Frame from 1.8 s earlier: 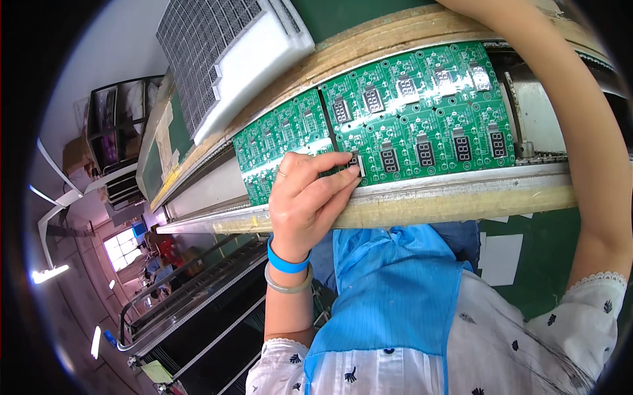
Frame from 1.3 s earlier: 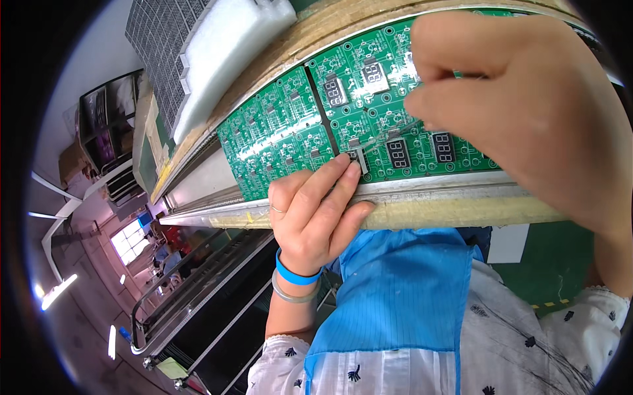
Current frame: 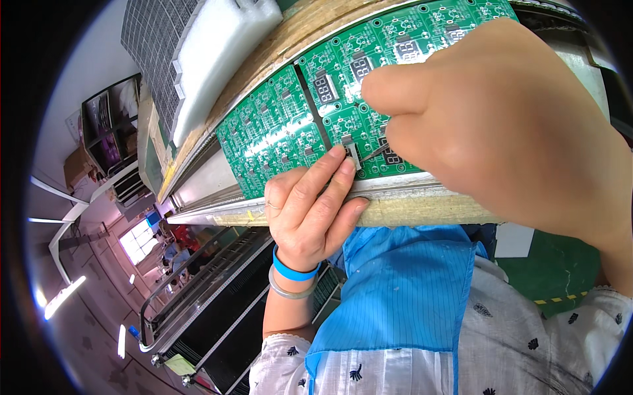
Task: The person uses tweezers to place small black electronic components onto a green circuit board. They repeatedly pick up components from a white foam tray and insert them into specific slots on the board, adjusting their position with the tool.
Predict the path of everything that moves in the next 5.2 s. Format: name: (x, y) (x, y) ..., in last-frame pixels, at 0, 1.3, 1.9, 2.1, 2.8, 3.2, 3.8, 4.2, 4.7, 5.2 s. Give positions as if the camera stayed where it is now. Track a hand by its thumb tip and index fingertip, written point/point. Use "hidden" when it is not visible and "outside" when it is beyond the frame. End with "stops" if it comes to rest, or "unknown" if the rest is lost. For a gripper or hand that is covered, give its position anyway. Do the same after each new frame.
green circuit board filled with displays: (396, 74) (396, 74) (396, 74) (396, 74) (396, 74) (396, 74) (468, 84) hidden hidden hidden
small black digit display: (351, 156) (354, 150) (353, 148) (353, 149) (353, 150) (353, 145) (374, 138) (559, 121) hidden hidden
right hand: (436, 142)/(450, 119) (432, 164)/(458, 150) (421, 140)/(442, 132) (420, 135)/(439, 127) (406, 112)/(416, 97) (403, 104)/(409, 88) unknown

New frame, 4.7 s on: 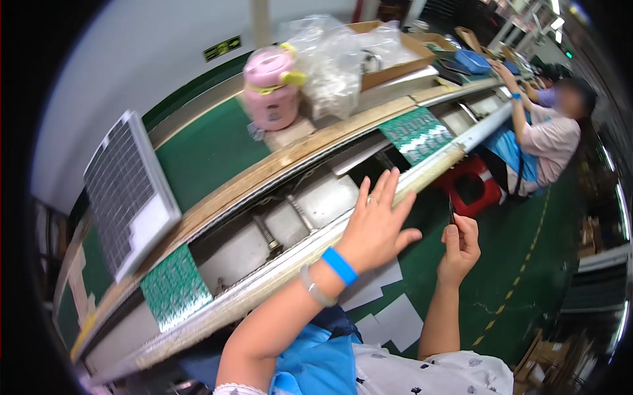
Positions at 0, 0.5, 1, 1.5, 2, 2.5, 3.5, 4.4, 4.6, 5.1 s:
green circuit board, mostly bare: (175, 287) (182, 286) (208, 265) stops
black tweezers: (451, 212) (321, 195) (151, 211) (133, 219) (146, 183) (176, 170) (233, 152) stops
small black digit display: hidden hidden hidden (145, 211) (155, 185) (227, 178) (233, 205) (248, 228) (248, 227) (250, 223)
left hand: (414, 237)/(410, 192) (203, 306)/(176, 291) (197, 282)/(180, 266) (142, 239)/(134, 232) (139, 235)/(134, 232) (139, 240)/(133, 231) (232, 294)/(218, 273) unknown
right hand: (447, 225)/(449, 214) (322, 208)/(317, 192) (151, 219)/(146, 210) (143, 220)/(136, 212) (145, 188)/(142, 179) (229, 165)/(227, 153) (229, 216)/(219, 205) (247, 237)/(235, 230) stops

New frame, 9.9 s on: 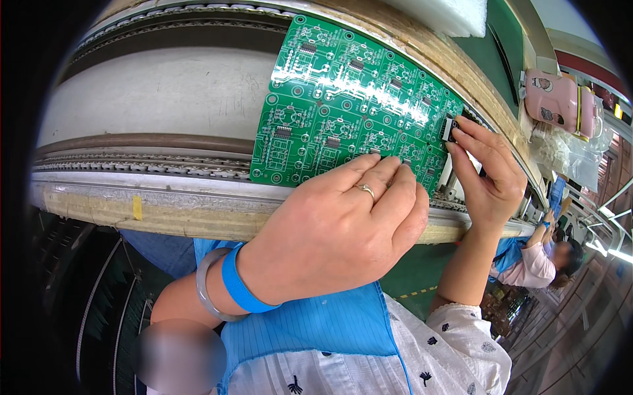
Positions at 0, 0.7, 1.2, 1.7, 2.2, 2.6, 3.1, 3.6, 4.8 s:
small black digit display: (449, 129) (450, 128) (490, 136) (474, 192) (462, 206) (454, 209) (446, 206) (463, 131) (446, 127)
left hand: (400, 207)/(412, 189) (400, 208)/(413, 189) (405, 218)/(420, 196) (434, 178)/(454, 163) (424, 190)/(449, 181) (418, 193)/(441, 183) (412, 194)/(432, 187) (377, 198)/(415, 177) (385, 224)/(397, 191)
right hand: (451, 145)/(456, 130) (450, 142)/(455, 129) (489, 150)/(493, 114) (485, 195)/(471, 156) (476, 202)/(457, 168) (472, 204)/(451, 173) (464, 201)/(441, 172) (456, 143)/(469, 129) (447, 144)/(452, 127)

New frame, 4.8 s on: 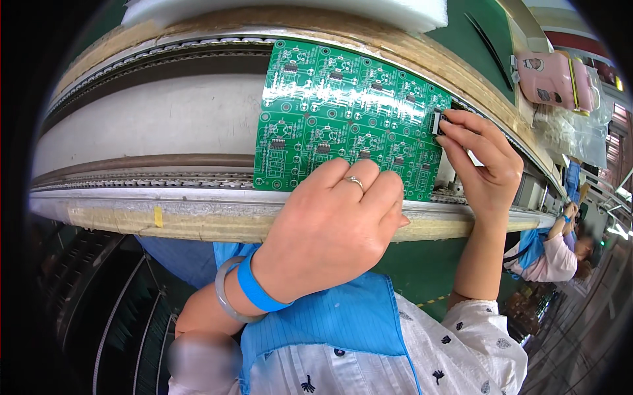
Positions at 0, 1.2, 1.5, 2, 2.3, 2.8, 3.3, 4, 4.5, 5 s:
small black digit display: hidden hidden hidden (449, 221) (447, 232) (435, 246) (443, 192) (426, 180) stops
left hand: (388, 223)/(394, 189) (385, 222)/(393, 190) (437, 275)/(430, 156) (423, 227)/(432, 190) (431, 233)/(434, 228) (421, 245)/(419, 245) (381, 227)/(390, 204) (381, 223)/(385, 203) (381, 222)/(385, 202) (390, 118)/(400, 57)
right hand: (444, 140)/(445, 121) (444, 142)/(442, 123) (422, 208)/(438, 176) (433, 238)/(452, 212) (429, 246)/(451, 222) (435, 255)/(448, 235) (438, 206)/(448, 186) (428, 192)/(434, 179) (430, 192)/(433, 177) outside

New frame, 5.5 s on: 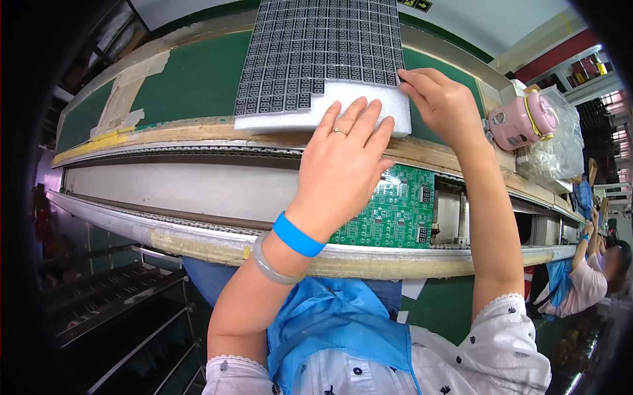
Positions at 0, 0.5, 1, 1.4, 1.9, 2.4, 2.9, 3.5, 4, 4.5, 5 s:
small black digit display: (401, 80) (408, 156) (418, 171) (408, 189) stops
left hand: (385, 161)/(390, 120) (395, 152)/(407, 148) (394, 170)/(395, 163) (365, 191)/(373, 189) (364, 191)/(370, 189) (363, 191)/(370, 188) (364, 191)/(370, 188) (374, 160)/(389, 135) (370, 156)/(387, 133) (372, 155)/(385, 135) (373, 152)/(381, 138)
right hand: (404, 87)/(402, 75) (407, 164)/(412, 148) (422, 186)/(423, 171) (416, 198)/(413, 186) (417, 199)/(414, 186) (417, 197)/(414, 186) (415, 200)/(413, 188) (397, 87)/(394, 65) (396, 80)/(394, 71) (394, 86)/(393, 72) (398, 76)/(400, 53)

